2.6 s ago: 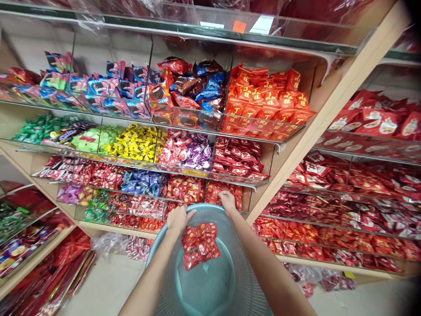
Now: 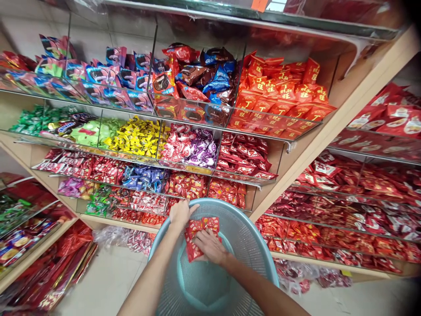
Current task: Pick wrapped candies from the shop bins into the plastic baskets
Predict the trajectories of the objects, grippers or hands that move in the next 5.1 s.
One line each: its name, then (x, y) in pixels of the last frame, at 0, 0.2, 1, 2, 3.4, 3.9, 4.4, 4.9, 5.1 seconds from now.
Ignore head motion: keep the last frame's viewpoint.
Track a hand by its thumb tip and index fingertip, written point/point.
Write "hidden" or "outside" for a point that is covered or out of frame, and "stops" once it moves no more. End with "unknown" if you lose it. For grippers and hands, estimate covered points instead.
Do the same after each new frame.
teal plastic basket: (212, 267) (212, 267) (213, 268) (216, 279) (213, 274) (211, 276) (213, 275) stops
red candy packet: hidden hidden hidden (230, 265) (227, 265) (225, 265) (225, 264) (223, 264) (215, 252)
left hand: (199, 203)/(189, 204) (199, 203)/(189, 204) (199, 204)/(188, 205) (200, 207)/(188, 209) stops
right hand: (192, 263)/(193, 244) (191, 263)/(192, 242) (189, 259)/(192, 238) (279, 276)/(280, 258) (272, 275)/(275, 258) (271, 274)/(273, 257) (242, 257)/(239, 239) (228, 270)/(223, 257) (222, 253)/(218, 248)

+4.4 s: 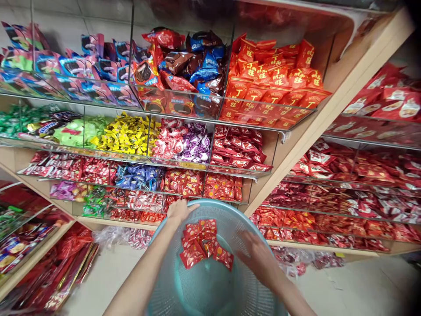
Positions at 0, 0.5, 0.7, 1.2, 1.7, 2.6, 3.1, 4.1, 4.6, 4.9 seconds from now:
red candy packet: (224, 257) (222, 258) (213, 247) stops
red candy packet: hidden hidden hidden hidden (217, 191) (203, 222) (197, 227) hidden hidden hidden
red candy packet: hidden hidden hidden hidden hidden hidden hidden (237, 190) (238, 188) (229, 194)
right hand: (240, 250)/(236, 233) (227, 263)/(221, 251) (220, 247)/(216, 242) (210, 223)/(210, 218) (213, 191)/(214, 195) (207, 216)/(209, 218) (199, 221)/(202, 226) (235, 194)/(237, 193) (240, 190)/(241, 187) (232, 193)/(232, 194)

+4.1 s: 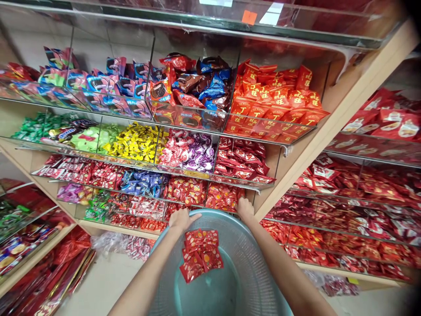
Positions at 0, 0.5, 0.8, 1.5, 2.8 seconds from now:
red candy packet: (240, 200) (240, 199) (232, 204) (216, 232) (210, 249)
right hand: (238, 204)/(239, 204) (243, 200)/(244, 198) (235, 204)/(235, 204) (216, 230)/(217, 231) (211, 252)/(219, 255)

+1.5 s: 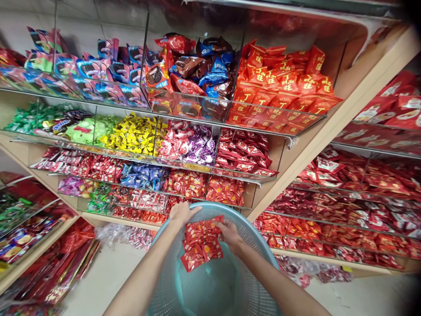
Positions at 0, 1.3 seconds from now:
red candy packet: (216, 225) (210, 240)
right hand: (216, 222)/(217, 224) (211, 244)/(218, 246)

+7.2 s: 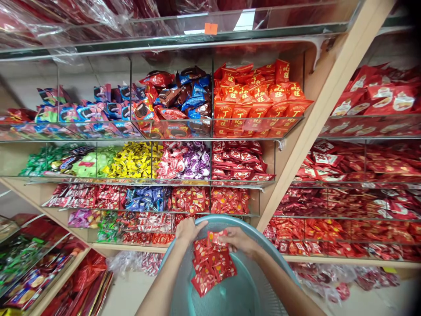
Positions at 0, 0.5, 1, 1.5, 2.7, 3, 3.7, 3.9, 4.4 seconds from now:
red candy packet: hidden hidden hidden hidden (219, 265) (233, 265) (239, 271) (241, 273) (239, 257)
right hand: (220, 234)/(222, 236) (218, 233)/(221, 240) (218, 241)/(220, 242) (221, 269)/(216, 259) (215, 267)/(211, 264) (240, 273)/(235, 256) unknown

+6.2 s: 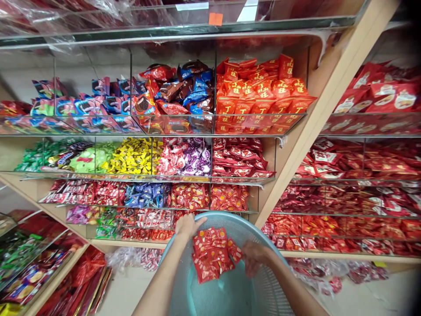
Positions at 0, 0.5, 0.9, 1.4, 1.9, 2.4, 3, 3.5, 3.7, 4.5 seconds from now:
red candy packet: (233, 250) (230, 254) (227, 257) (227, 257) (233, 256) (235, 255) (237, 255) (237, 256) hidden hidden
red candy packet: hidden hidden hidden hidden hidden hidden (242, 201) (238, 210) (228, 248) (221, 258)

